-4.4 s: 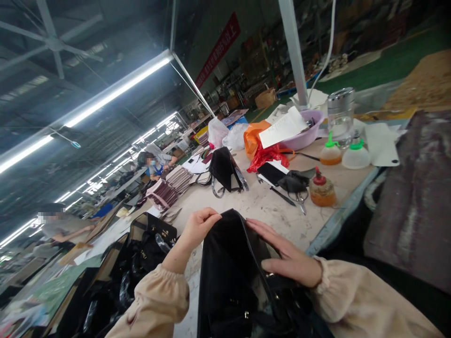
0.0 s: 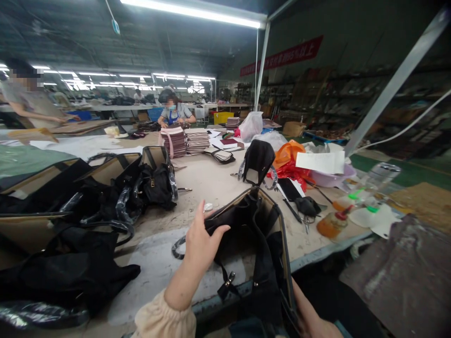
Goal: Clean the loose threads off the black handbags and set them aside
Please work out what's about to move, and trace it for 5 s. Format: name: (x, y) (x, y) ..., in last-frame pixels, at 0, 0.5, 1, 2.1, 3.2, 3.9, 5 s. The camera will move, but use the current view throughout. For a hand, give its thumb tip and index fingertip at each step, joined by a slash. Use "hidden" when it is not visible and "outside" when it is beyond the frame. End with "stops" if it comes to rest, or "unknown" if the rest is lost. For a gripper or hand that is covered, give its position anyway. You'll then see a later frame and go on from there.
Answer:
black handbag: (255, 263) (254, 261) (250, 258) (246, 256) (248, 253) (251, 252) (255, 248)
left hand: (224, 224)/(204, 202) (225, 227)/(220, 215) (224, 227)/(222, 216) (223, 222)/(226, 215) (226, 223)/(230, 216) (230, 220)/(231, 222) (229, 218)/(231, 222)

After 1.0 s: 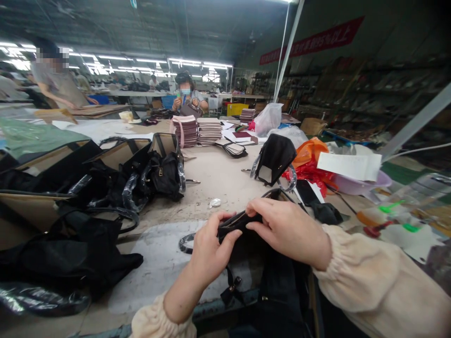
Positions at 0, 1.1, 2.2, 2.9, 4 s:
black handbag: (264, 272) (259, 269) (262, 266) (266, 265) (270, 261)
left hand: (235, 231)/(233, 217) (234, 225)/(237, 217) (238, 226)/(242, 218) (243, 223)/(243, 225) (242, 221)/(243, 225)
right hand: (252, 223)/(250, 218) (245, 214)/(253, 220) (248, 215)/(252, 221) (249, 215)/(254, 219) (257, 209)/(263, 213)

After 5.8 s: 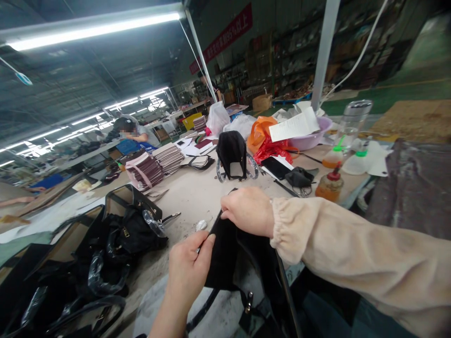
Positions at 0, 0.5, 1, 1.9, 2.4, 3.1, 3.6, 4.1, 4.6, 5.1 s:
left hand: (213, 237)/(213, 250) (213, 239)/(213, 248) (213, 229)/(208, 234) (215, 221)/(209, 235) (217, 221)/(208, 236) (218, 220)/(209, 235) (218, 222)/(210, 237) (221, 214)/(217, 229) (221, 213)/(212, 230) (217, 211)/(214, 228)
right hand: (224, 214)/(229, 212) (223, 214)/(223, 214) (220, 212)/(221, 211) (231, 215)/(233, 214) (229, 205)/(235, 205) stops

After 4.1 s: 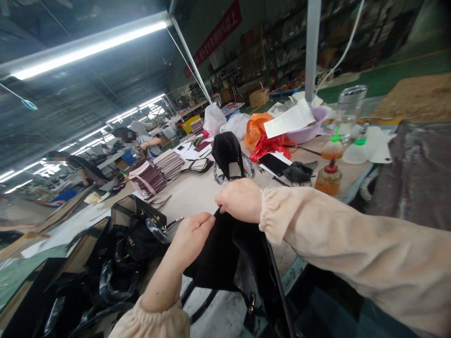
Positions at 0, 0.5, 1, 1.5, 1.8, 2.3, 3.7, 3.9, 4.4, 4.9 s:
black handbag: (241, 265) (240, 264) (241, 263) (240, 262) (240, 262) (239, 263) (238, 258) (238, 258) (235, 257) (238, 260)
left hand: (215, 218)/(213, 234) (215, 217)/(208, 235) (211, 216)/(210, 233) (210, 207)/(210, 218) (213, 217)/(210, 228) (213, 219)/(210, 221) (221, 211)/(215, 223) (221, 212)/(214, 223) (226, 199)/(221, 208) (226, 195)/(222, 204)
right hand: (222, 210)/(225, 207) (224, 208)/(227, 206) (224, 209)/(227, 206) (223, 208)/(228, 206) (223, 208)/(227, 206) (223, 208)/(227, 206) (229, 198)/(228, 195) (228, 197)/(229, 197) (234, 196)/(227, 184) (293, 337)/(269, 307)

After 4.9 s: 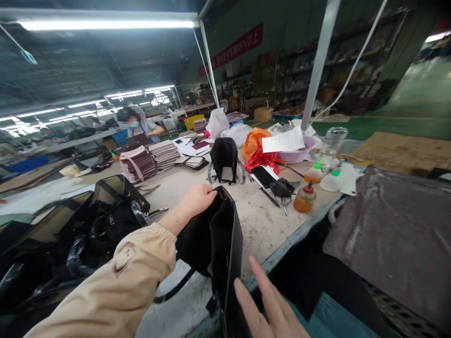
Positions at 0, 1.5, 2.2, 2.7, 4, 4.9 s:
black handbag: (215, 252) (229, 253) (232, 243) (229, 240) (229, 240) (224, 240)
left hand: (216, 192)/(211, 201) (227, 223)/(222, 211) (232, 210)/(225, 217) (231, 207)/(226, 215) (231, 207)/(224, 216) (223, 203)/(216, 213)
right hand: (249, 316)/(235, 285) (251, 215)/(245, 194) (247, 205)/(245, 205) (249, 206)/(243, 200) (245, 203)/(246, 207) (245, 202)/(248, 206)

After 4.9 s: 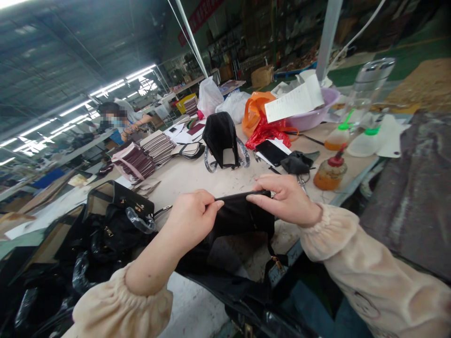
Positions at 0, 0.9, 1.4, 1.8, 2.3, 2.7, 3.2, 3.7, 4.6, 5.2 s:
black handbag: (229, 252) (231, 261) (229, 254) (229, 246) (231, 245) (230, 245) (229, 247) (229, 249) (226, 250) (225, 242)
left hand: (221, 201)/(215, 215) (221, 201)/(216, 213) (219, 201)/(215, 214) (221, 206)/(217, 219) (219, 203)/(214, 218) (219, 202)/(214, 217) (219, 201)/(215, 215) (218, 201)/(211, 216) (216, 209)/(210, 217) (206, 200)/(204, 211)
right hand: (250, 196)/(256, 201) (241, 206)/(237, 198) (233, 205)/(232, 200) (240, 199)/(238, 196) (239, 199)/(240, 199) (239, 197)/(244, 199) (239, 196)/(249, 201) (238, 196)/(250, 201) (229, 194)/(236, 199) (233, 192)/(241, 197)

